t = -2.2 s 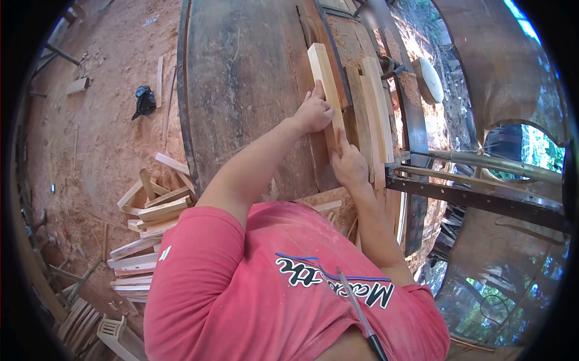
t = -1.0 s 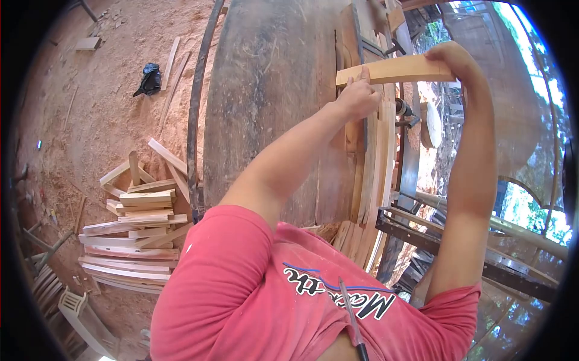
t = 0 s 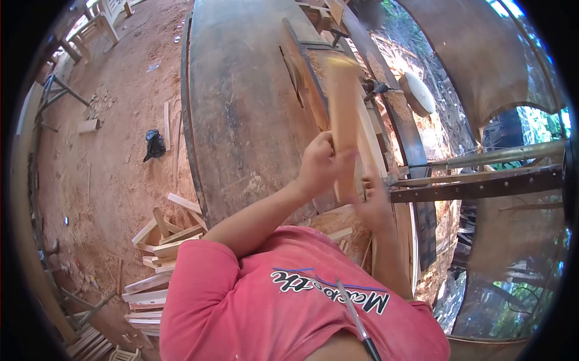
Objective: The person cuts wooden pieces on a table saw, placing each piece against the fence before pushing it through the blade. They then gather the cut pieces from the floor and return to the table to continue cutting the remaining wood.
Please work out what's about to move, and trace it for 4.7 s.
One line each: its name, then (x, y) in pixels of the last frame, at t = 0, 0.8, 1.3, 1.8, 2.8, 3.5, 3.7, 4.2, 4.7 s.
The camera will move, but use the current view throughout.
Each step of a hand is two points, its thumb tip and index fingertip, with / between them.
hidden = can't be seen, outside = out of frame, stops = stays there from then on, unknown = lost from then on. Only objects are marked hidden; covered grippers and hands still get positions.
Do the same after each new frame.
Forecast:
pale wooden piece: (344, 129) (322, 140) (320, 128) (323, 123) (331, 50) (319, 144) (295, 162) (158, 227) (179, 230)
pale wooden piece: (371, 140) (371, 140) (371, 140) (371, 140) (371, 140) (371, 140) (371, 140) (368, 128) (322, 169)
left hand: (354, 153)/(343, 151) (325, 146)/(321, 150) (322, 135)/(318, 140) (319, 126)/(317, 131) (317, 71)/(319, 78) (323, 154)/(319, 157) (305, 184)/(301, 184) (169, 225)/(171, 230) (240, 161)/(238, 160)
right hand: (355, 192)/(368, 171) (330, 193)/(336, 168) (327, 179)/(333, 154) (333, 166)/(337, 145) (337, 21)/(344, 25) (326, 194)/(334, 184) (331, 197)/(334, 187) (376, 151)/(383, 153) (346, 208)/(340, 198)

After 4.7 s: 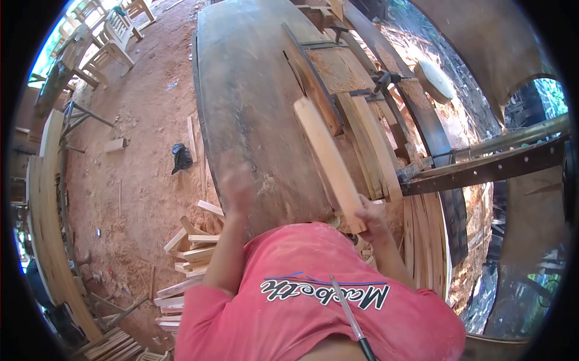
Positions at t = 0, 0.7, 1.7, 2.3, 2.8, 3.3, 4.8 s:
pale wooden piece: (331, 165) (333, 142) (326, 124) (330, 74) (323, 45) (334, 109) (330, 134)
left hand: (248, 164)/(248, 164) (337, 147)/(332, 150) (329, 128)/(328, 134) (318, 88)/(323, 94) (316, 73)/(324, 77) (327, 127)/(324, 123) (334, 142)/(332, 149)
right hand: (358, 203)/(353, 193) (347, 192)/(348, 168) (340, 172)/(342, 148) (335, 46)/(345, 51) (318, 9)/(326, 11) (348, 128)/(360, 120) (345, 185)/(348, 160)

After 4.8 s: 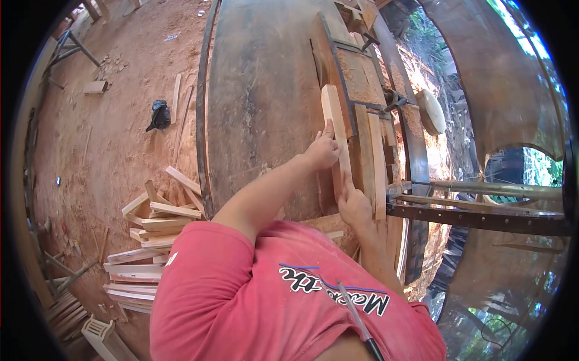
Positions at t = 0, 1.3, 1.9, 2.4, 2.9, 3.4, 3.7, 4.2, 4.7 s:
pale wooden piece: (337, 140) (359, 109) (369, 60) (369, 71) (326, 157) (161, 193) (159, 218) (186, 202) (186, 202)
pale wooden piece: (378, 165) (378, 165) (378, 165) (378, 165) (378, 165) (388, 168) (385, 170) (371, 187) (349, 162)
left hand: (340, 149)/(334, 154) (343, 114)/(339, 118) (349, 79)/(350, 86) (350, 88)/(347, 90) (333, 180)/(328, 176) (171, 198)/(170, 198) (164, 216)/(162, 221) (261, 147)/(254, 131) (342, 164)/(332, 163)
right hand: (342, 194)/(350, 171) (384, 126)/(385, 118) (387, 26)/(394, 33) (390, 45)/(397, 51) (332, 214)/(341, 202) (372, 206)/(384, 185) (370, 213)/(387, 187) (346, 229)/(357, 208) (340, 213)/(353, 191)

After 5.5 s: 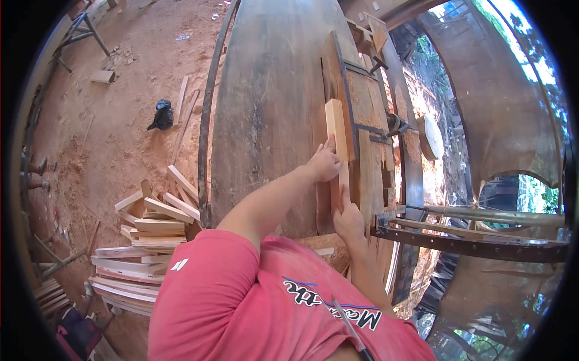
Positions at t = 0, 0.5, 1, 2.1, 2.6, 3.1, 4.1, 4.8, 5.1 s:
pale wooden piece: (338, 153) (342, 149) (365, 115) (341, 174) (353, 172) (331, 177) (338, 154) (344, 150) (362, 131)
left hand: (341, 163)/(337, 165) (342, 155)/(337, 160) (355, 121)/(355, 127) (336, 190)/(338, 180) (357, 177)/(357, 180) (339, 173)/(327, 169) (341, 160)/(338, 161) (344, 149)/(339, 151) (350, 132)/(349, 134)
right hand: (336, 206)/(348, 186) (343, 199)/(351, 180) (398, 115)/(399, 116) (345, 228)/(358, 216) (333, 237)/(349, 219) (341, 227)/(351, 213) (337, 206)/(347, 185) (350, 198)/(357, 175) (388, 154)/(388, 140)

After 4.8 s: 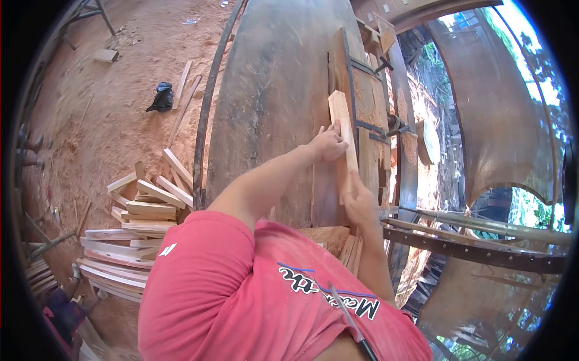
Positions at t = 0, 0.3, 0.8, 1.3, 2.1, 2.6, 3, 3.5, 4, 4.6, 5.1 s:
pale wooden piece: (345, 144) (367, 129) (383, 92) (381, 88) (249, 156) (148, 234) (149, 222) (152, 208) stops
yellowish-brown wooden piece: (365, 167) (365, 167) (365, 167) (365, 167) (366, 187) (366, 190) (354, 204) (328, 209) (323, 189) (337, 158) (338, 146)
left hand: (345, 143)/(339, 145) (352, 127)/(350, 129) (361, 102)/(357, 111) (359, 99)/(354, 96) (265, 183)/(261, 174) (138, 238)/(139, 244) (135, 212)/(133, 214) (302, 184)/(296, 180) (334, 199)/(323, 192) (339, 168)/(330, 168) (340, 157)/(334, 157)
right hand: (347, 192)/(356, 170) (389, 150)/(390, 137) (407, 71)/(410, 79) (407, 67)/(415, 71) (357, 215)/(378, 204) (366, 222)/(365, 214) (344, 251)/(343, 235) (332, 244)/(318, 241) (320, 246)/(342, 225) (331, 211)/(343, 190) (332, 198)/(345, 177)

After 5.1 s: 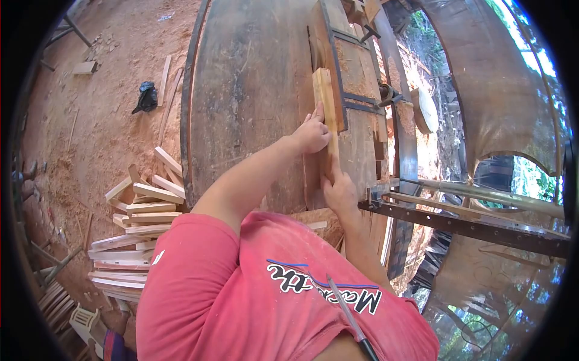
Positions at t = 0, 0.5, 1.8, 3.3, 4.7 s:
yellowish-brown wooden piece: (327, 122) (326, 120) (364, 47) (328, 140) (332, 115)
left hand: (330, 134)/(324, 134) (330, 129)/(324, 131) (349, 64)/(347, 69) (332, 165)/(323, 159) (331, 129)/(328, 132)
right hand: (325, 178)/(337, 154) (325, 173)/(337, 150) (388, 20)/(390, 25) (325, 200)/(337, 177) (336, 169)/(344, 147)

